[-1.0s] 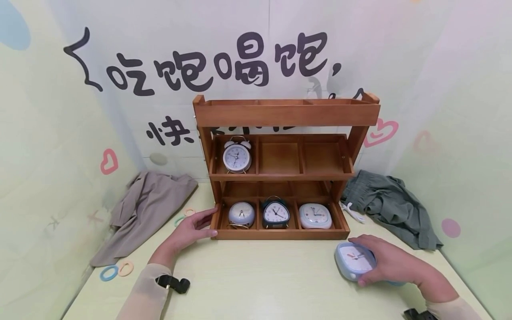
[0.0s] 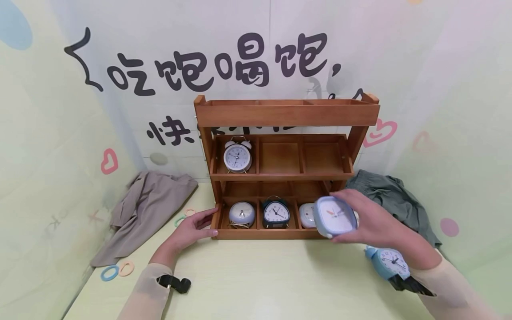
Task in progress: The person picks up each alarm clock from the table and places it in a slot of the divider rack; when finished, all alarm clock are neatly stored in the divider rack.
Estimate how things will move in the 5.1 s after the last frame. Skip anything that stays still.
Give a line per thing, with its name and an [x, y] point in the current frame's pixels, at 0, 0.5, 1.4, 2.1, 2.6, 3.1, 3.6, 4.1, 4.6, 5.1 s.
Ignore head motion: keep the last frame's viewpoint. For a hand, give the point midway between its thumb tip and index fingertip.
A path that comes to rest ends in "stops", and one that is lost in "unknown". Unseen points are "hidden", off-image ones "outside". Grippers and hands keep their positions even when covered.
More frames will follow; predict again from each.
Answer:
light blue square alarm clock: [334, 216] [307, 173] [282, 151] [277, 153] [275, 154] stops
right hand: [333, 219] [306, 175] [278, 150] [275, 150] [274, 147] [274, 150] [287, 160] [344, 193] [366, 224] [377, 250]

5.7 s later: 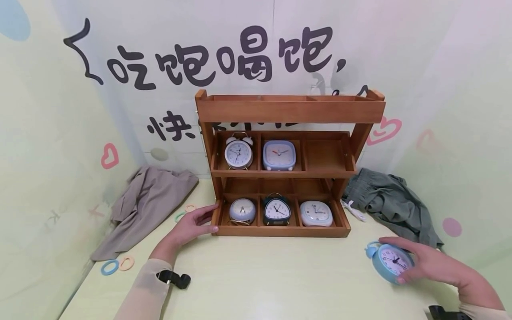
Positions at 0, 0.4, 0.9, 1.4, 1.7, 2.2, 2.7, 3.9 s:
blue round twin-bell alarm clock: [392, 262] [393, 261] [388, 254] [382, 251] [383, 243] [371, 209] [342, 168] [326, 151]
right hand: [391, 260] [394, 261] [388, 256] [383, 253] [385, 245] [369, 213] [340, 171] [326, 149]

